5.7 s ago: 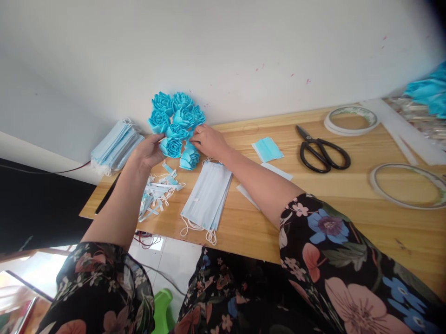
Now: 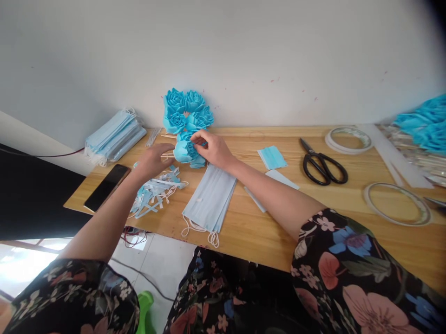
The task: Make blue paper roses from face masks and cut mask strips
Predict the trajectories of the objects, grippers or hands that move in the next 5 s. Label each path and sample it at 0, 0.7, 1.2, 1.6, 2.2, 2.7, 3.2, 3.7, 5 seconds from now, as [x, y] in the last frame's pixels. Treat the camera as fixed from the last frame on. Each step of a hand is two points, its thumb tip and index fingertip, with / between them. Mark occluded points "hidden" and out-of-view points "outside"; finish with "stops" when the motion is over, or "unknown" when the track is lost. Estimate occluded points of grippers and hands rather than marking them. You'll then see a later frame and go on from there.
blue mask rose on a stick: [184, 150] [181, 149] [181, 148] [181, 145] [178, 140] [180, 145] [176, 145] [180, 146] [181, 150]
left hand: [174, 157]/[178, 148] [172, 154]/[176, 148] [177, 147]/[181, 147] [174, 146]/[174, 149] [172, 144]/[171, 146] [174, 148]/[176, 145] [168, 146]/[171, 143] [166, 148]/[166, 154] [172, 151]/[171, 157]
right hand: [195, 146]/[189, 143] [189, 133]/[187, 138] [196, 127]/[193, 130] [190, 165]/[195, 148] [198, 158]/[191, 145] [199, 155]/[197, 141] [218, 155]/[210, 145] [215, 160]/[208, 153] [195, 137]/[181, 136]

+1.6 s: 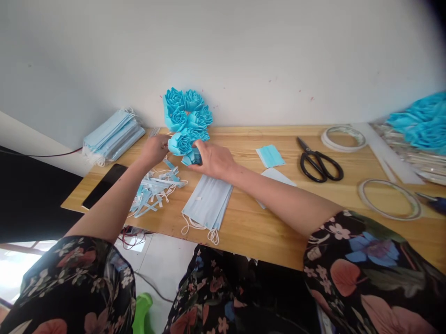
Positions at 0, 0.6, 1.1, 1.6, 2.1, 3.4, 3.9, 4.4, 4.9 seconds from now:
left hand: [173, 146]/[173, 149] [171, 143]/[170, 145] [173, 147]/[175, 145] [167, 145]/[170, 142] [165, 147]/[165, 153] [171, 150]/[169, 156] [168, 150]/[169, 156] [173, 148]/[172, 154] [171, 166]/[177, 165]
right hand: [189, 164]/[194, 147] [197, 157]/[190, 144] [198, 153]/[196, 140] [217, 154]/[209, 144] [214, 159]/[207, 152] [194, 136]/[180, 135] [191, 135]/[184, 132] [188, 151]/[175, 149] [188, 149]/[177, 149]

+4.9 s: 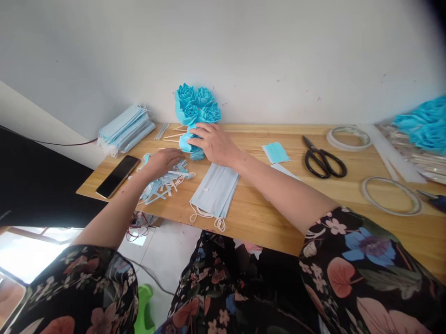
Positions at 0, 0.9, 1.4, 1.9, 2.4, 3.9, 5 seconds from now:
blue mask rose on a stick: [187, 143] [190, 146] [190, 146] [190, 146] [184, 157] [192, 142] [178, 130]
left hand: [180, 159]/[185, 159] [178, 154]/[182, 151] [178, 154]/[181, 149] [182, 154]/[179, 141] [182, 163]/[178, 143] [192, 152]/[188, 130] [176, 140]/[173, 122]
right hand: [197, 143]/[186, 143] [248, 140]/[224, 124] [275, 158]/[260, 142] [278, 162]/[264, 148] [278, 161]/[265, 150] [279, 160]/[265, 153] [277, 162]/[263, 155]

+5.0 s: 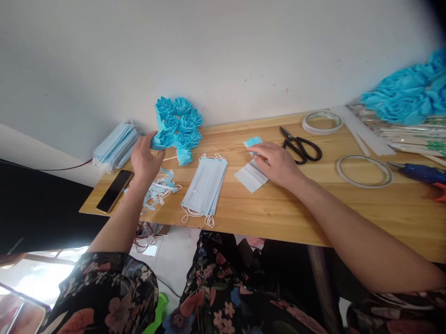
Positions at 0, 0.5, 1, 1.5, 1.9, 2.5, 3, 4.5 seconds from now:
blue mask rose on a stick: [162, 140] [176, 148] [177, 151] [176, 153] [173, 146] [178, 151] stops
left hand: [162, 149]/[157, 133] [172, 157]/[168, 141] [172, 158]/[170, 142] [175, 163]/[166, 140] [172, 153]/[169, 141] [178, 162]/[170, 143] [158, 139]/[156, 134] [172, 126]/[165, 115]

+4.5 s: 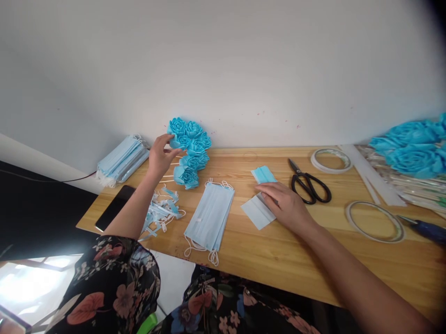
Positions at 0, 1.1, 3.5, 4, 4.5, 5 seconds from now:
left hand: [181, 149]/[174, 136] [175, 143]/[175, 128] [150, 229]/[165, 229] [161, 154]/[164, 155] [187, 143]/[170, 130] [183, 147]/[173, 142]
right hand: [264, 193]/[254, 189] [265, 193]/[252, 189] [275, 182]/[282, 193] [246, 166]/[247, 172] [179, 130]/[169, 129] [175, 133]/[172, 134]

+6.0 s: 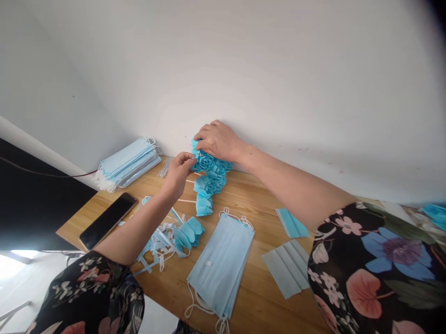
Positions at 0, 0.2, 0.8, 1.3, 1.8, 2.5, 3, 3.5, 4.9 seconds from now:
blue mask rose on a stick: [202, 161] [202, 161] [203, 160] [200, 161] [202, 163] [198, 158] [215, 145] [293, 212] hidden
left hand: [198, 159]/[194, 160] [199, 160]/[195, 162] [198, 163]/[194, 163] [193, 162]/[189, 164] [193, 166]/[192, 166] [188, 170]/[183, 158] [177, 171]/[170, 158] [175, 156]/[178, 152] [191, 155]/[190, 156]
right hand: [198, 147]/[199, 151] [200, 146]/[199, 151] [201, 145]/[198, 149] [201, 145]/[194, 145] [210, 136]/[196, 132] [204, 164]/[196, 154] [218, 159]/[215, 126] unknown

